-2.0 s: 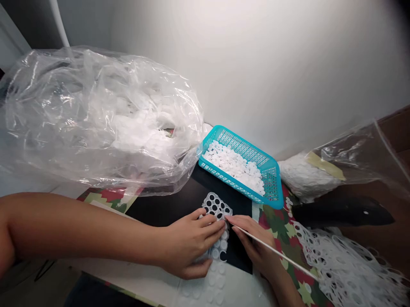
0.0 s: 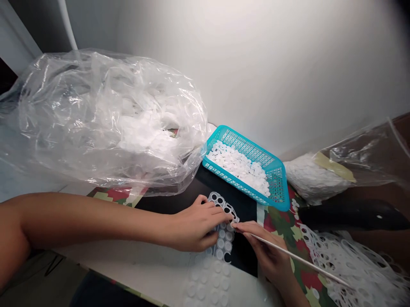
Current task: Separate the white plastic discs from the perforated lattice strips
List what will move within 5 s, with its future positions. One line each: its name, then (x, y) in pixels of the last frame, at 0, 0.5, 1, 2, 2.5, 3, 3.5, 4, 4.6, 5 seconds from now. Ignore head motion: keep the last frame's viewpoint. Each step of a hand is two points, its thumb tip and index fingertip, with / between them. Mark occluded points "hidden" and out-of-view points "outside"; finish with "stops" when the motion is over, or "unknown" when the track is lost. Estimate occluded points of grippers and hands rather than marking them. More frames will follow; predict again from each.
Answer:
thin white stick: (295, 257) (285, 263) (295, 264) (289, 249) (283, 249) (283, 243) (325, 261) (320, 265) (273, 276) (272, 279)
left hand: (216, 233)/(233, 224) (226, 223)/(231, 224) (222, 228)/(233, 220) (220, 229)/(232, 212) (224, 224)/(230, 205) (224, 223)/(227, 206) (228, 229)/(227, 215) (221, 263)/(229, 264) (217, 263)/(223, 259) (217, 261)/(228, 254)
right hand: (247, 237)/(237, 229) (241, 240)/(229, 233) (244, 238)/(233, 232) (247, 230)/(238, 224) (240, 236)/(230, 232) (244, 233)/(234, 230) (289, 223)/(287, 212) (281, 222)/(278, 210) (239, 244)/(231, 240) (238, 244)/(228, 237)

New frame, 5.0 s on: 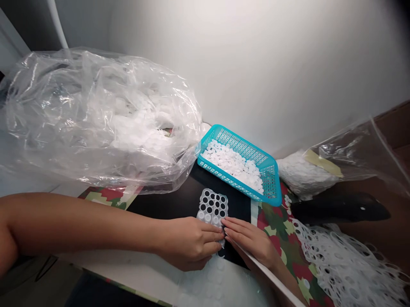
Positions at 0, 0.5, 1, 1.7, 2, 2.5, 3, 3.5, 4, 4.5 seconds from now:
thin white stick: (264, 270) (263, 264) (280, 254) (260, 266) (259, 273) (276, 257) (256, 257) (252, 268) (256, 249) (255, 248)
left hand: (211, 256)/(222, 249) (208, 260)/(220, 249) (208, 258)/(219, 248) (208, 257)/(215, 253) (206, 258)/(214, 255) (208, 263)/(218, 251) (206, 277)/(222, 259) stops
right hand: (232, 240)/(222, 233) (235, 229)/(228, 219) (249, 224)/(248, 214) (225, 237)/(216, 230) (225, 236)/(213, 227) (243, 220)/(239, 211) (219, 234)/(211, 228) (220, 234)/(208, 225) (220, 228)/(211, 224) (220, 229)/(212, 227)

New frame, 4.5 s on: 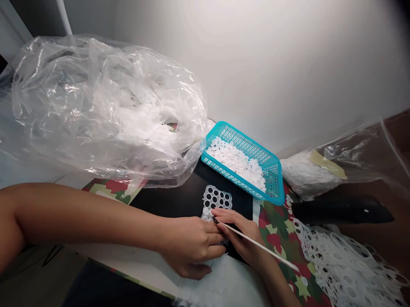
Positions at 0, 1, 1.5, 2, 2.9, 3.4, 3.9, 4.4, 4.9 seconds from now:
thin white stick: (258, 245) (251, 253) (253, 243) (252, 246) (252, 252) (251, 246) (251, 249) (262, 246) (294, 240)
left hand: (208, 271)/(222, 256) (209, 271)/(225, 258) (209, 272)/(223, 257) (210, 279)/(232, 258) (208, 287)/(232, 257) stops
right hand: (223, 225)/(215, 223) (220, 222)/(212, 216) (218, 224)/(210, 221) (217, 225)/(209, 220) (217, 219)/(207, 216) (218, 216)/(209, 215) (218, 216)/(208, 213) (231, 210)/(224, 203) (265, 200)/(267, 192)

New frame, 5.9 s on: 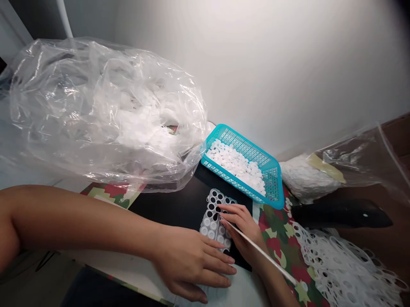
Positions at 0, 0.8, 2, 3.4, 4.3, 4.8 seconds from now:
thin white stick: (259, 250) (253, 245) (261, 248) (257, 261) (262, 246) (263, 242)
left hand: (206, 306)/(231, 286) (206, 301)/(232, 270) stops
right hand: (226, 221)/(220, 218) (220, 222)/(214, 219) (234, 212)/(227, 204) (225, 226)/(215, 218) (229, 218)/(220, 213) (231, 215)/(224, 210)

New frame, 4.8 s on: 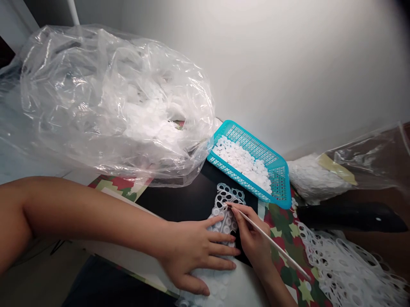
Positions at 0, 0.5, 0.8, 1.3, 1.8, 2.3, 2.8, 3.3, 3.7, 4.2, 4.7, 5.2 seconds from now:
thin white stick: (269, 240) (283, 230) (292, 228) (308, 239) (290, 251) (279, 250) (285, 249) (285, 251) (302, 245) (292, 248) (290, 252) (286, 250)
right hand: (237, 213)/(229, 207) (245, 206)/(240, 205) (254, 204)/(249, 203) (279, 205)/(279, 196) (248, 227)/(241, 227) (240, 226)/(233, 225) (247, 219)/(238, 213) (249, 216)/(241, 210) (262, 214)/(255, 208) (250, 229)/(242, 225) (248, 229)/(240, 228) (249, 222)/(240, 217)

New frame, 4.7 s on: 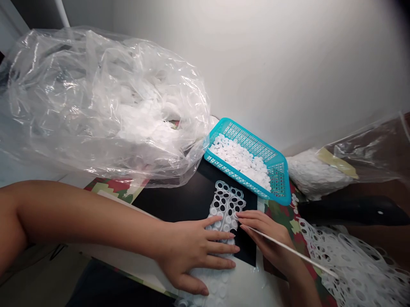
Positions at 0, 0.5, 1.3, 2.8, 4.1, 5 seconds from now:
thin white stick: (289, 249) (285, 247) (286, 255) (294, 244) (279, 270) (298, 258)
left hand: (210, 298)/(239, 266) (209, 298)/(239, 266) (220, 283)/(237, 239) (219, 275)/(235, 234) (217, 270)/(231, 241) (215, 271)/(232, 240)
right hand: (246, 227)/(238, 226) (247, 220)/(238, 215) (245, 227)/(236, 223) (254, 216)/(246, 209) (242, 235)/(232, 227) (262, 221)/(258, 211)

